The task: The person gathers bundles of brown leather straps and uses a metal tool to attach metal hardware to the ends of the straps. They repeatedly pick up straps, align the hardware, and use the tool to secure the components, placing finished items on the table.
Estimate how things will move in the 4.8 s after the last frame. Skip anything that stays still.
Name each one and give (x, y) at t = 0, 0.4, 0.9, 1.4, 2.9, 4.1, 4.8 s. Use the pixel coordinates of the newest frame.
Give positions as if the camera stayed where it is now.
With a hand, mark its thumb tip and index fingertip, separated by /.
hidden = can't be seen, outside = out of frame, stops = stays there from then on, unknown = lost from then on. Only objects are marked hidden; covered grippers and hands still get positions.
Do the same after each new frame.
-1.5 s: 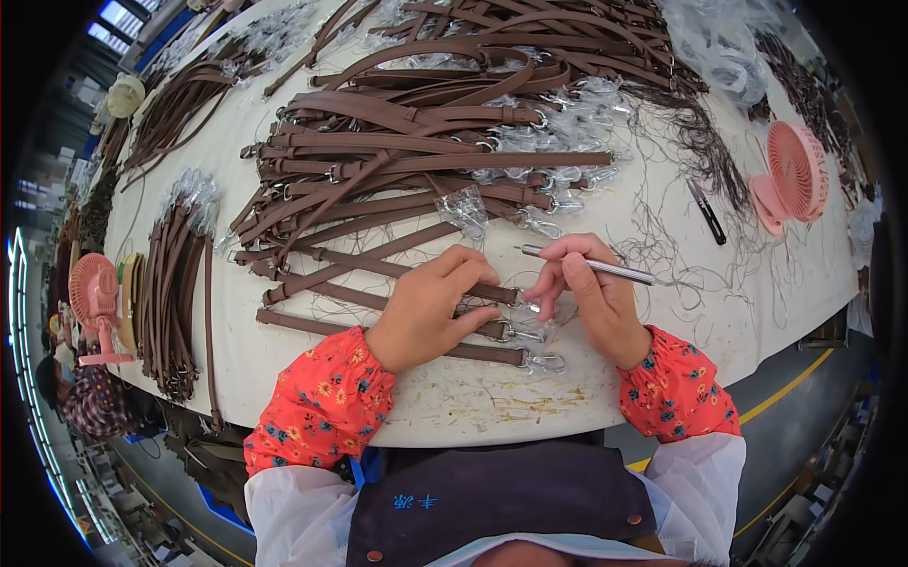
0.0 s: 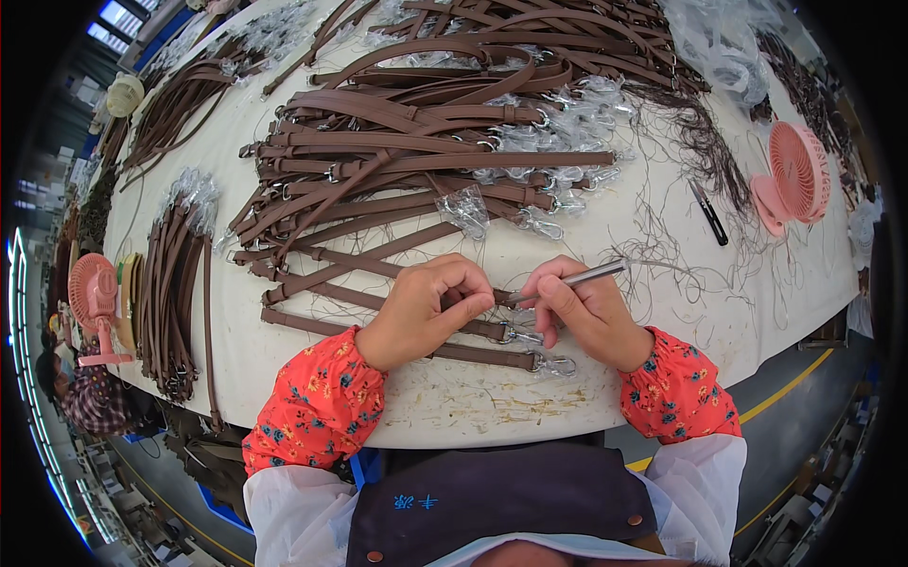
silver pen-shaped metal tool: (573, 279) (574, 275) (572, 275) (573, 275) (557, 278) (571, 282) (559, 292)
brown leather strap with clasp: (397, 271) (396, 270) (396, 270) (397, 270) (354, 294) stops
brown leather strap with clasp: (383, 251) (383, 251) (383, 251) (383, 251) (400, 288) (376, 294) (376, 295)
left hand: (485, 303)/(482, 300) (493, 294)/(495, 284) (493, 289)/(488, 283) (487, 287)/(489, 286) (414, 298)/(415, 291) (468, 286)/(467, 282) (475, 285)/(472, 283)
right hand: (545, 280)/(528, 297) (553, 272)/(533, 288) (548, 276)/(531, 289) (546, 276)/(529, 290) (532, 303)/(540, 286) (549, 284)/(527, 286) (533, 293)/(519, 298)

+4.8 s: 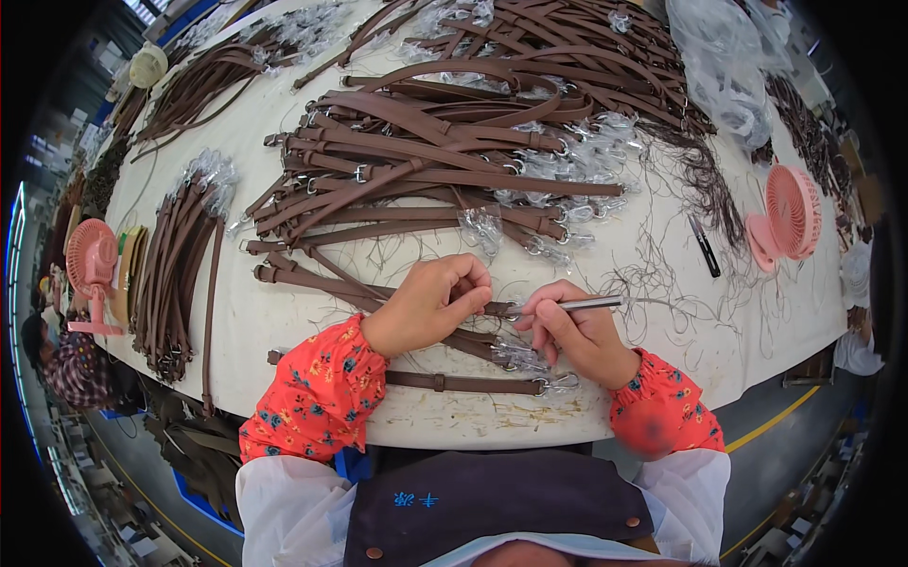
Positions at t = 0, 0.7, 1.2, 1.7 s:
left hand: (486, 295)/(483, 292) (486, 316)/(481, 311) (486, 309)/(482, 298) (480, 316)/(479, 307)

